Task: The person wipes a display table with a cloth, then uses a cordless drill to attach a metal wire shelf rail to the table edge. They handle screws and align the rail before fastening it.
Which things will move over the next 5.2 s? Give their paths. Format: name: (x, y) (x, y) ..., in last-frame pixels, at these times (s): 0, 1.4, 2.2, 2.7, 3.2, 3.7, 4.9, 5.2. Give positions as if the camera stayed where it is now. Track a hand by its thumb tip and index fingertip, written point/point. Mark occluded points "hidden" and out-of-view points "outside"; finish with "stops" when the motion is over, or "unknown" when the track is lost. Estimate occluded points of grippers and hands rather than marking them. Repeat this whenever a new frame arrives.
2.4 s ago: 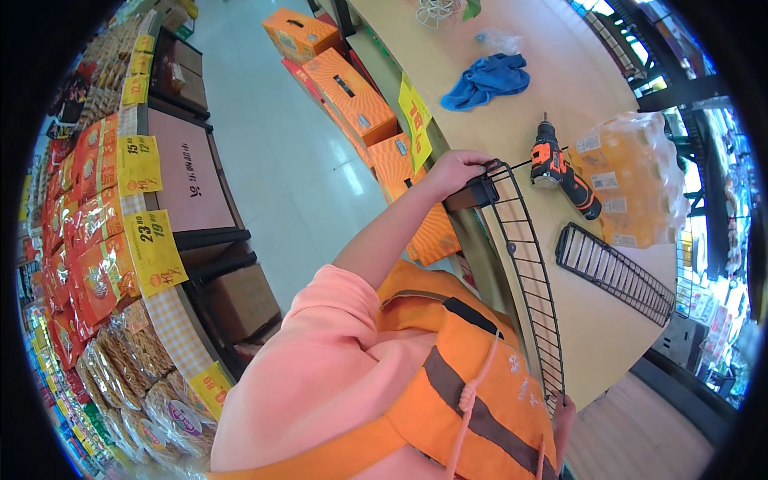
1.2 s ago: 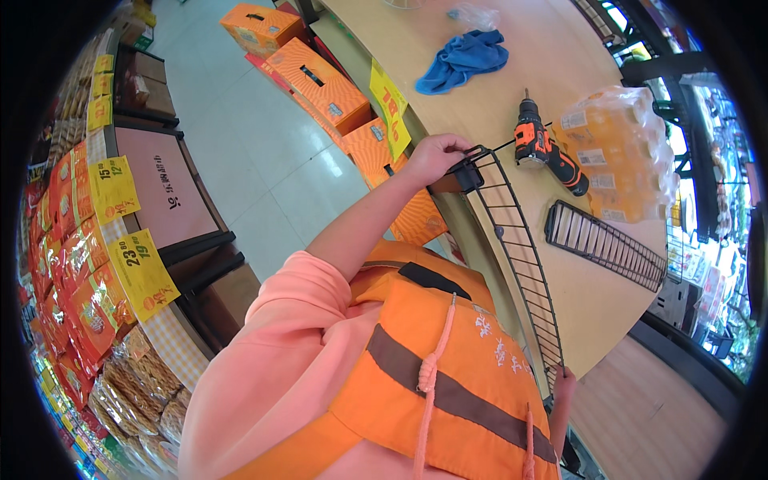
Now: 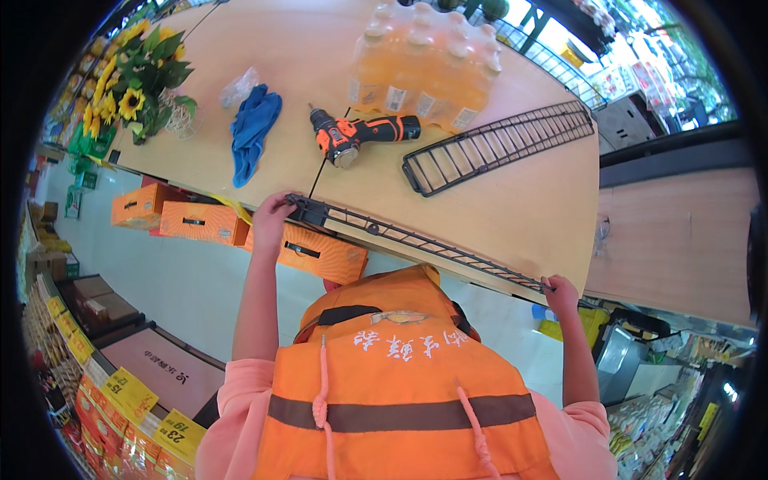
black wire shelf rail: (426, 244) (425, 237) (433, 201) (401, 208) (413, 228) (362, 263) (105, 304) (87, 289)
black wire shelf rail: (502, 144) (529, 155) (482, 192) (332, 248) (332, 248) (332, 248) hidden hidden
left hand: (284, 201)/(288, 191) (444, 162)/(439, 160) (425, 186)/(420, 184) (397, 209)/(389, 196) (390, 220)/(390, 201) (351, 252)/(341, 246) (106, 318)/(107, 308) (86, 303)/(88, 296)
right hand: (544, 280)/(547, 287) (534, 275)/(538, 277) (543, 267)/(549, 267) (531, 249)/(538, 245) (541, 268)/(546, 260) (502, 279)/(509, 269) (75, 224)/(75, 218) (74, 190)/(70, 181)

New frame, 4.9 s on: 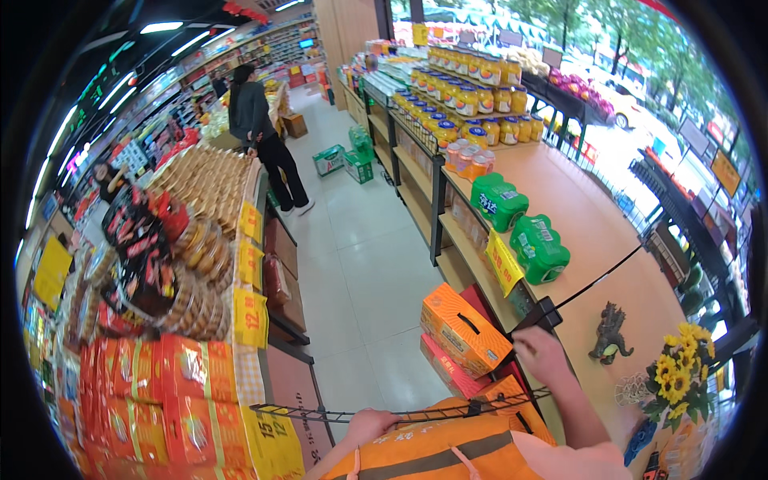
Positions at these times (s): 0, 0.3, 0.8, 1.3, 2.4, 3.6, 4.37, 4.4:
black wire shelf rail: (410, 415) (378, 352) (343, 267) (373, 222) (399, 193) (449, 177) (485, 188) (487, 192)
green Fanta can multipack: (498, 200) (498, 200) (501, 197) (518, 171) (526, 168) (524, 182) (539, 186) (539, 186)
orange can six-pack: (469, 160) (469, 160) (469, 160) (469, 156) (499, 153) stops
left hand: (396, 428)/(404, 418) (362, 362)/(369, 356) (319, 268)/(324, 266) (348, 224)/(353, 223) (365, 167)/(367, 166) (429, 152)/(432, 152) (476, 181)/(479, 180) (478, 183)/(480, 182)
right hand: (515, 349)/(517, 339) (474, 252)/(477, 235) (503, 219)/(491, 203) (460, 164)/(458, 155) (512, 176)/(528, 165) (523, 206)/(520, 182) (494, 200)/(500, 200) (496, 204)/(502, 204)

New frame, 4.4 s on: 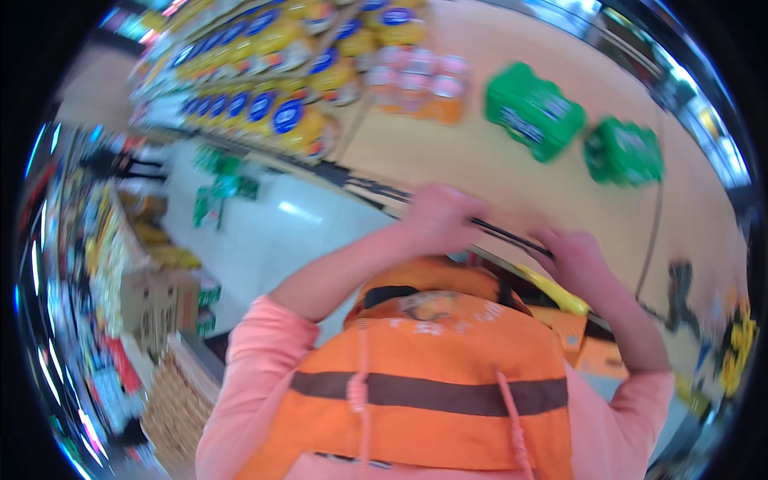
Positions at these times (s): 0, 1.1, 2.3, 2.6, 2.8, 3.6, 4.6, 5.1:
black wire shelf rail: (498, 233) (449, 191) (430, 205) (456, 217) (489, 234) (506, 242) (519, 239) (519, 239)
left hand: (470, 225)/(471, 216) (436, 193)/(419, 183) (334, 153)/(337, 151) (343, 166)/(342, 160) (342, 171)/(343, 165) (338, 181)/(340, 171) (346, 212)/(353, 199) (419, 312)/(423, 313)
right hand: (532, 256)/(536, 241) (564, 235)/(564, 230) (545, 252)/(545, 244) (554, 262)/(556, 236) (636, 264)/(644, 253) (636, 305)/(645, 294) (473, 420)/(468, 420) (506, 408)/(505, 404)

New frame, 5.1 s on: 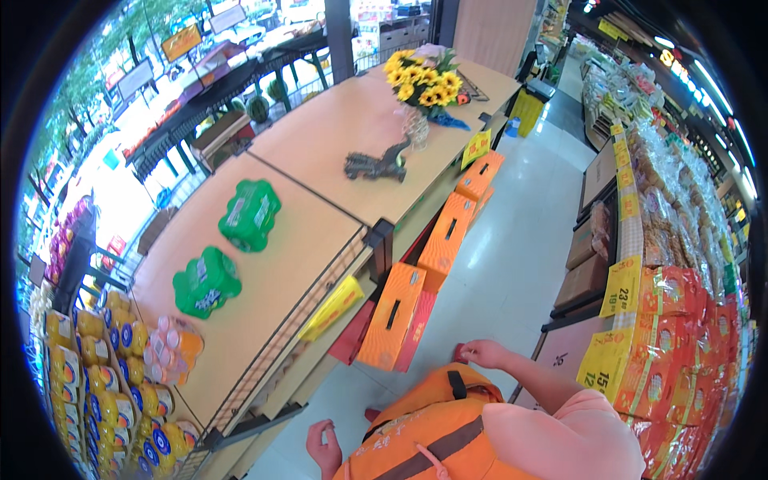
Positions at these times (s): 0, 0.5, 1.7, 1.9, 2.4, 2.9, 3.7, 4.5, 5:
clear plastic bag of screws: hidden hidden (430, 119) (458, 121) (461, 129) (479, 137) (473, 136) (479, 138) (480, 128)
left hand: (328, 427)/(330, 424) (481, 290)/(478, 287) (435, 127)/(428, 124) (462, 129)/(454, 125) (468, 135)/(464, 137) (474, 134)/(475, 138) (471, 134)/(473, 136) (470, 134)/(469, 136) (475, 124)/(476, 125)
right hand: (464, 357)/(464, 355) (531, 292)/(528, 293) (522, 144)/(517, 149) (487, 112)/(481, 117) (469, 133)/(470, 132) (477, 135)/(480, 133) (471, 133)/(471, 135) (474, 130)/(473, 134) (480, 126)/(478, 129)

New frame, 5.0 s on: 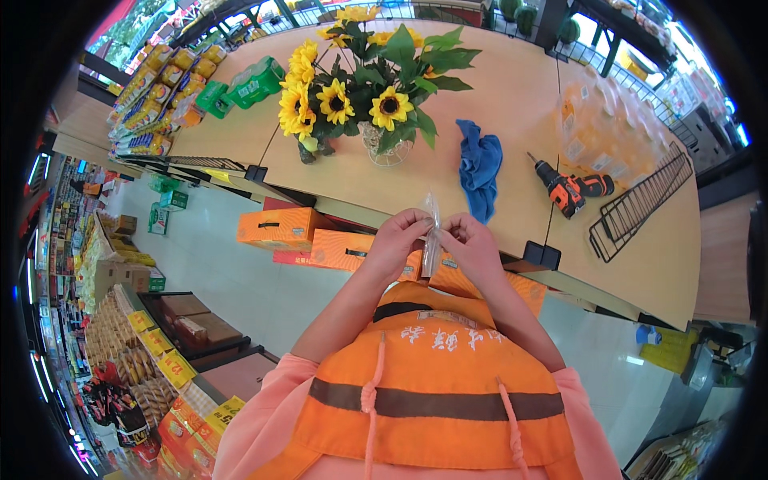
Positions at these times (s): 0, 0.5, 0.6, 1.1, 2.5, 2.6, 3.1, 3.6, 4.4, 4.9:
clear plastic bag of screws: (431, 234) (436, 238) (439, 234) (435, 242) (450, 245) (453, 250) (446, 275) (443, 269) (447, 189) (438, 183)
left hand: (426, 220)/(432, 223) (426, 237)/(432, 234) (430, 239)/(433, 236) (436, 247)/(430, 244) (473, 301)/(468, 294) (478, 304)/(472, 298) (381, 246)/(383, 242) (399, 247)/(402, 243) (408, 172)/(417, 167) (433, 228)/(444, 225)
right hand: (440, 233)/(442, 234) (445, 233)/(444, 237) (448, 232)/(448, 236) (442, 234)/(444, 237) (428, 253)/(427, 232) (425, 247)/(427, 222) (447, 236)/(419, 239) (425, 247)/(413, 241) (469, 198)/(458, 189) (495, 184)/(460, 181)

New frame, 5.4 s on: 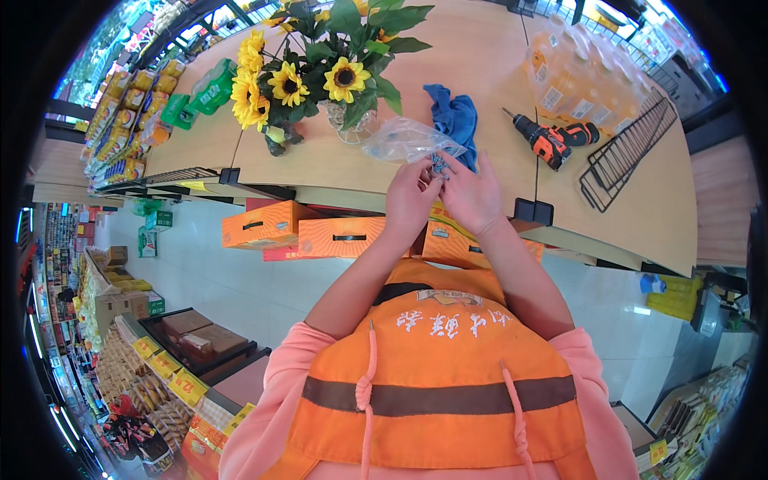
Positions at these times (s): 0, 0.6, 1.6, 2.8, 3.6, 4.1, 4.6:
clear plastic bag of screws: (413, 143) (409, 140) (403, 140) (391, 127) (401, 126) stops
orange and black cordless drill: (553, 140) (553, 140) (553, 140) (553, 140) (546, 143) (545, 144) (537, 235)
small metal screws: hidden (411, 173) hidden (395, 202) (380, 263) (358, 278) (327, 297)
left hand: (437, 181)/(432, 164) (423, 168)/(422, 164) (423, 160)/(417, 162) (388, 192)/(392, 194) (375, 266)/(373, 270) (376, 315)/(378, 313) (316, 298)/(324, 294)
right hand: (481, 149)/(435, 150) (472, 144)/(432, 144) (450, 140)/(420, 142) (415, 90)/(403, 101) (564, 146)/(549, 128) (563, 155)/(555, 132) (524, 283)/(492, 252)

